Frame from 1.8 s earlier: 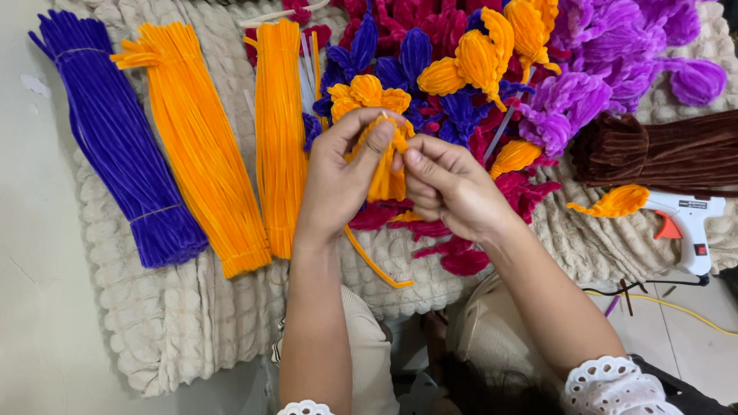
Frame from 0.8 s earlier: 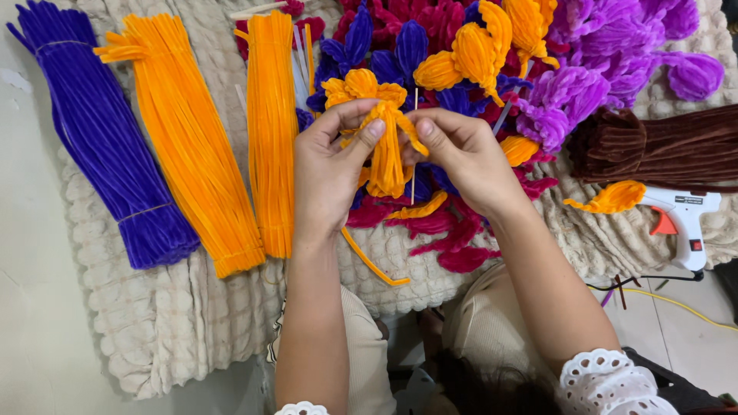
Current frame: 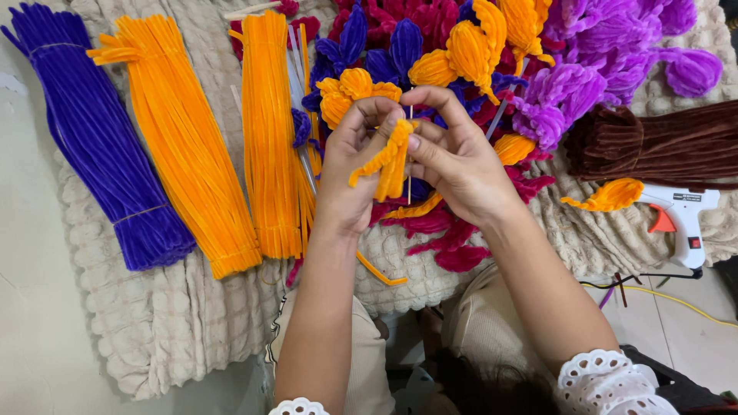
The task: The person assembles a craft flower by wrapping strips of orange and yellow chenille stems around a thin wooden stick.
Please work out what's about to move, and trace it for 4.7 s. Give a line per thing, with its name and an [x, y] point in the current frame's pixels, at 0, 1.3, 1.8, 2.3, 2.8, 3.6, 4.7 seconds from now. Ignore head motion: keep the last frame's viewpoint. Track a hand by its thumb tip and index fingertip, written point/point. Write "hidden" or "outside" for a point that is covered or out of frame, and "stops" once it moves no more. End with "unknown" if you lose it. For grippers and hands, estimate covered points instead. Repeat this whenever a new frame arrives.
orange chenille stem petal: [393, 157] [393, 115] [393, 117] [383, 119] [378, 125] [401, 146] [408, 146]
left hand: [395, 113]/[394, 105] [397, 126]/[378, 100] [389, 127]/[387, 94] [379, 108]/[379, 99] [368, 105]/[369, 95] [403, 123]/[392, 88] [397, 118]/[395, 128]
right hand: [403, 139]/[404, 105] [403, 149]/[404, 137] [406, 145]/[400, 157] [389, 150]/[382, 143] [378, 160]/[367, 157] [411, 132]/[420, 99] [420, 120]/[414, 125]

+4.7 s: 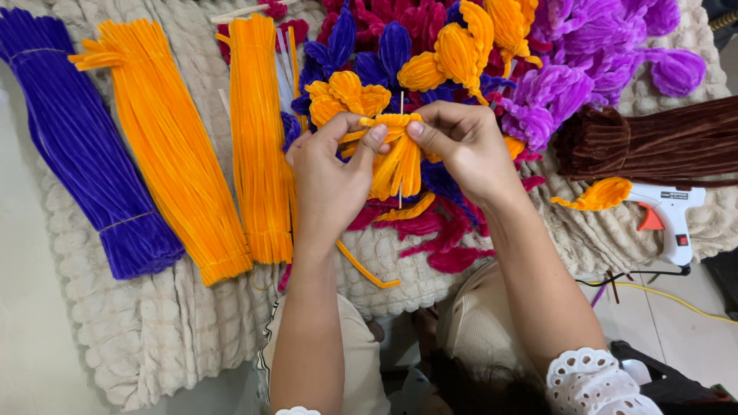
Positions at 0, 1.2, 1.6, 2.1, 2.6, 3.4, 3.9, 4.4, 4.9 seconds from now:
orange chenille stem petal: [398, 150] [408, 151] [416, 161] [411, 156] [414, 155] [406, 151] [401, 158] [389, 149] [382, 144]
left hand: [386, 122]/[384, 132] [412, 154]/[396, 147] [391, 140]/[395, 150] [386, 147]/[395, 161] [405, 147]/[400, 165] [404, 160]/[404, 172] [415, 171]/[398, 142] [409, 133]/[404, 144] [380, 122]/[374, 145]
right hand: [409, 124]/[404, 129] [411, 120]/[409, 136] [417, 125]/[414, 140] [412, 125]/[410, 137] [414, 125]/[411, 137] [407, 125]/[404, 138] [407, 151]/[406, 151] [406, 141]/[406, 126] [419, 139]/[415, 138]

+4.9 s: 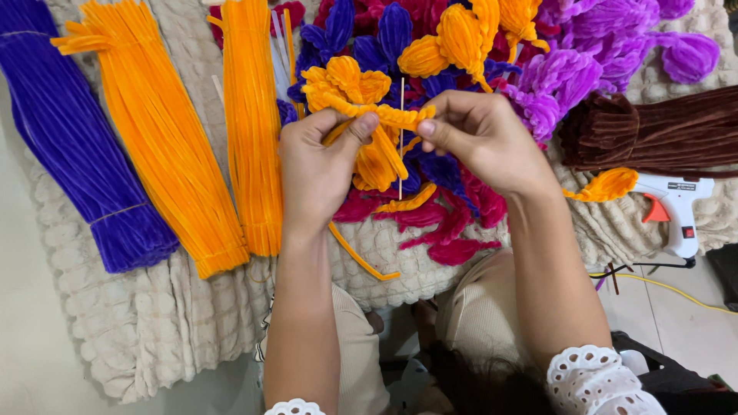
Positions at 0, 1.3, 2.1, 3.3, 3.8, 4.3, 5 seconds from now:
orange chenille stem petal: [379, 133] [381, 125] [381, 120] [398, 137] [414, 124] [387, 141] [369, 127]
left hand: [378, 110]/[372, 134] [366, 115]/[374, 131] [392, 125]/[390, 114] [377, 122]/[380, 127] [313, 107]/[322, 130] [383, 134]/[381, 98] [347, 104]/[355, 100]
right hand: [418, 128]/[414, 127] [391, 154]/[390, 169] [394, 116]/[401, 110] [416, 123]/[421, 126] [434, 103]/[437, 105] [400, 134]/[374, 106] [411, 118]/[410, 125]

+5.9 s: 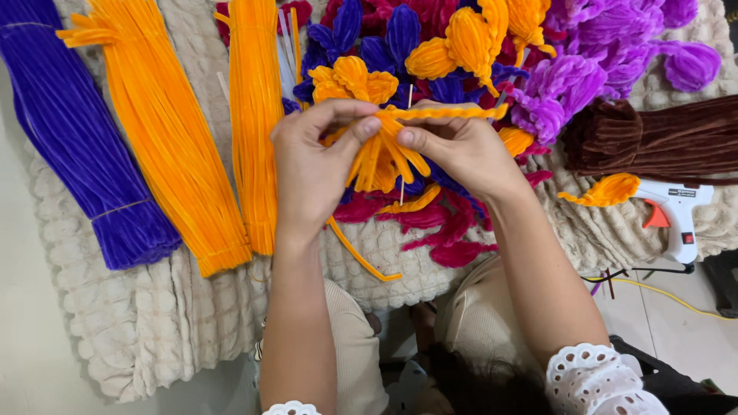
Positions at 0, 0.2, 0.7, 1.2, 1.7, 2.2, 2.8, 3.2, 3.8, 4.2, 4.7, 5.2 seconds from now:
orange chenille stem petal: [385, 141] [386, 134] [390, 134] [394, 129] [367, 123] [372, 116] [387, 137] [384, 130] [397, 123] [403, 123] [405, 122] [399, 111]
left hand: [385, 119]/[381, 111] [372, 105]/[377, 84] [376, 121]/[374, 116] [405, 132]/[396, 125] [359, 123]/[362, 122] [374, 117]/[373, 105] [392, 151]/[392, 135] [388, 142]/[392, 132] [365, 119]/[379, 84] [396, 132]/[389, 127] [403, 129]/[400, 125] [395, 125]/[388, 121]
right hand: [402, 139]/[395, 131] [400, 130]/[400, 122] [407, 119]/[403, 108] [401, 113]/[400, 114] [379, 136]/[381, 127] [374, 138]/[371, 136] [392, 147]/[388, 123] [384, 129]/[380, 117] [405, 101]/[418, 111] [411, 96]/[409, 103] [408, 91]/[408, 102] [400, 91]/[397, 81]

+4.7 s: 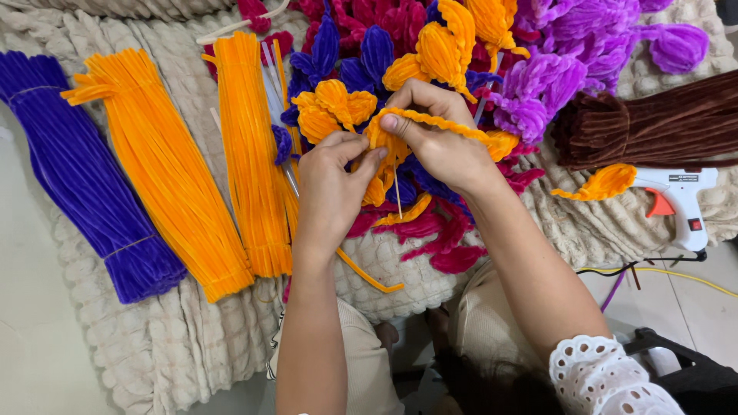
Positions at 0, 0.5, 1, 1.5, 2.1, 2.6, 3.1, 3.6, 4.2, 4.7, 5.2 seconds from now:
orange chenille stem petal: [384, 138] [376, 130] [353, 108] [341, 110] [340, 108] [338, 109] [331, 112] [328, 110] [333, 105] [320, 107] [317, 108]
left hand: [383, 145]/[381, 141] [375, 142]/[368, 138] [360, 133]/[361, 137] [351, 125]/[352, 133] [349, 127]/[350, 128] [353, 132]/[352, 137] [365, 137]/[354, 158] [355, 132]/[351, 147] [372, 126]/[368, 149] [359, 125]/[356, 146] [353, 121]/[352, 129]
right hand: [382, 110]/[383, 119] [372, 112]/[369, 102] [373, 119]/[365, 105] [363, 139]/[350, 136] [356, 149]/[346, 155] [354, 142]/[349, 158] [358, 144]/[348, 158] [382, 119]/[377, 122] [381, 109]/[367, 99] [368, 132]/[361, 123] [351, 149]/[359, 128]

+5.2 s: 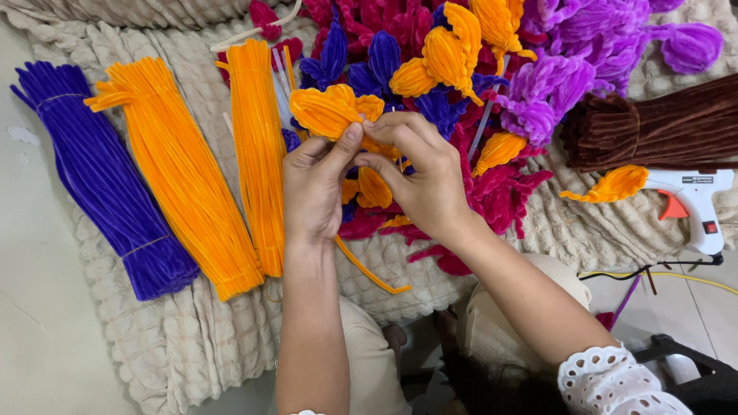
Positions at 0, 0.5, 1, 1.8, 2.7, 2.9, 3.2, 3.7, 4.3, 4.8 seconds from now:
orange chenille stem petal: [325, 112] [328, 114] [325, 122] [336, 139] [358, 152] [356, 154] [343, 185] [367, 185] [369, 150] [345, 132]
left hand: [360, 124]/[360, 132] [364, 118]/[368, 128] [364, 112]/[365, 105] [344, 132]/[348, 97] [354, 153]/[341, 182] [349, 154]/[339, 182] [340, 172]/[326, 200] [331, 179]/[332, 206] [340, 148]/[332, 179] [311, 133]/[299, 176]
right hand: [358, 152]/[365, 131] [373, 131]/[369, 129] [372, 123]/[363, 123] [390, 131]/[379, 145] [366, 146]/[367, 154] [370, 146]/[369, 165] [367, 157]/[363, 182] [368, 167]/[364, 179] [370, 173]/[375, 180] [394, 171]/[342, 187]

